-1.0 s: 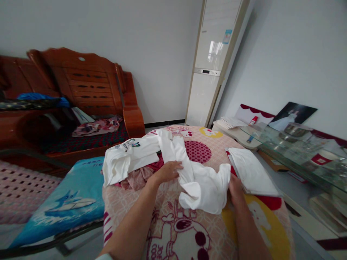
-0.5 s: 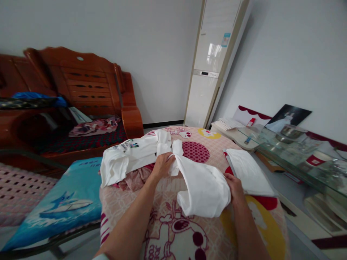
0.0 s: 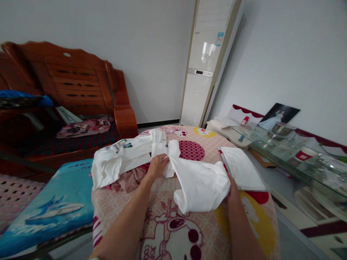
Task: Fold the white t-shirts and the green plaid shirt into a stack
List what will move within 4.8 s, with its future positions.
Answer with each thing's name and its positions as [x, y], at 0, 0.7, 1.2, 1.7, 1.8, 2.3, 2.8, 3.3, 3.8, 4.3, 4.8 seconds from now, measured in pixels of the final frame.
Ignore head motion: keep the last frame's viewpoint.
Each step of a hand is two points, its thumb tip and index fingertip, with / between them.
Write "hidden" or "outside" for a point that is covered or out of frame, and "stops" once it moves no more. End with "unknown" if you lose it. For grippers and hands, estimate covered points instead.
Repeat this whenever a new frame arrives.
plain white t-shirt: [197, 182] [192, 183] [198, 185] [216, 186] [200, 172] [183, 161] [183, 161] [189, 169] [192, 169] [187, 166] [192, 167]
left hand: [169, 158]/[168, 163] [171, 166]/[175, 159] [179, 173]/[184, 168] [193, 177]/[198, 177] [184, 160]/[191, 167] [169, 159]/[166, 153] [174, 163]/[169, 153] [171, 167]/[174, 158] [188, 175]/[194, 165] [166, 143]/[159, 132] [161, 153]/[156, 141]

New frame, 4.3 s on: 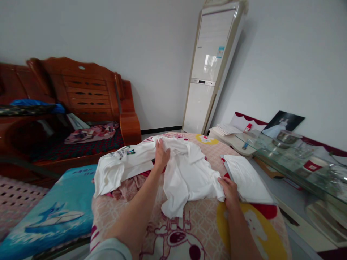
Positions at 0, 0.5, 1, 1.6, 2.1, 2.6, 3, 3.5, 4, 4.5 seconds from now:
plain white t-shirt: [190, 175] [194, 176] [196, 174] [191, 175] [190, 172] [190, 182] [190, 183] [191, 182] [194, 183] [191, 183]
left hand: [169, 150]/[163, 140] [164, 160]/[160, 148] [190, 189]/[187, 172] [160, 165]/[166, 160] [157, 169]/[160, 155] [162, 181]/[171, 166] [163, 173]/[166, 162] [189, 191]/[191, 177] [189, 188]/[191, 174] [169, 156]/[171, 154]
right hand: [218, 178]/[217, 179] [241, 178]/[241, 178] [224, 176]/[228, 179] [228, 180]/[229, 176] [230, 185]/[229, 182] [227, 193]/[226, 192] [224, 184]/[229, 183] [194, 172]/[190, 169] [214, 162]/[214, 158] [211, 161]/[208, 161]

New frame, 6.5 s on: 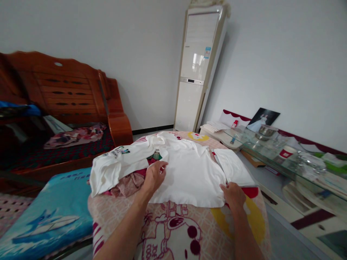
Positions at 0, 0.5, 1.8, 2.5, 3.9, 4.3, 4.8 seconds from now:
plain white t-shirt: [188, 172] [192, 173] [190, 171] [189, 171] [191, 175] [191, 186] [192, 183]
left hand: [163, 171]/[168, 166] [181, 203]/[190, 197] [171, 201]/[174, 200] [182, 205]/[185, 208] [168, 207]/[176, 210] [166, 181]/[167, 181] [148, 181]/[148, 182]
right hand: [223, 185]/[227, 189] [238, 181]/[238, 180] [197, 196]/[198, 201] [198, 198]/[198, 200] [227, 199]/[220, 197] [217, 207]/[220, 215] [178, 192]/[175, 192]

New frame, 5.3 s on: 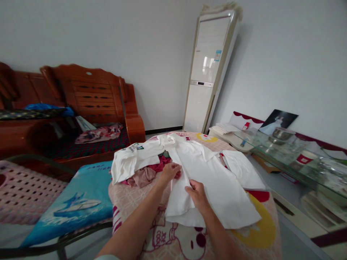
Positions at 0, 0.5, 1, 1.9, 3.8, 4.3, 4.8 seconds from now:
left hand: [182, 167]/[180, 169] [174, 148]/[173, 145] unknown
right hand: [185, 188]/[184, 189] [190, 193]/[184, 184] [193, 193]/[191, 186] [193, 210]/[187, 190] [222, 161]/[218, 162] [215, 155]/[212, 153] unknown

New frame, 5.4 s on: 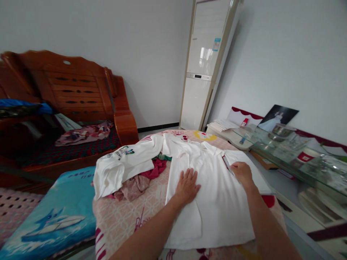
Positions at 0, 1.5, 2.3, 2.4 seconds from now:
plain white t-shirt: [209, 191] [199, 186] [195, 185] [195, 184]
left hand: [199, 185]/[197, 172] [210, 197]/[219, 190] [218, 201]/[221, 199] [218, 201]/[221, 199]
right hand: [232, 166]/[231, 168] [223, 169]/[221, 169] [204, 149]/[202, 148] [204, 149]/[202, 148]

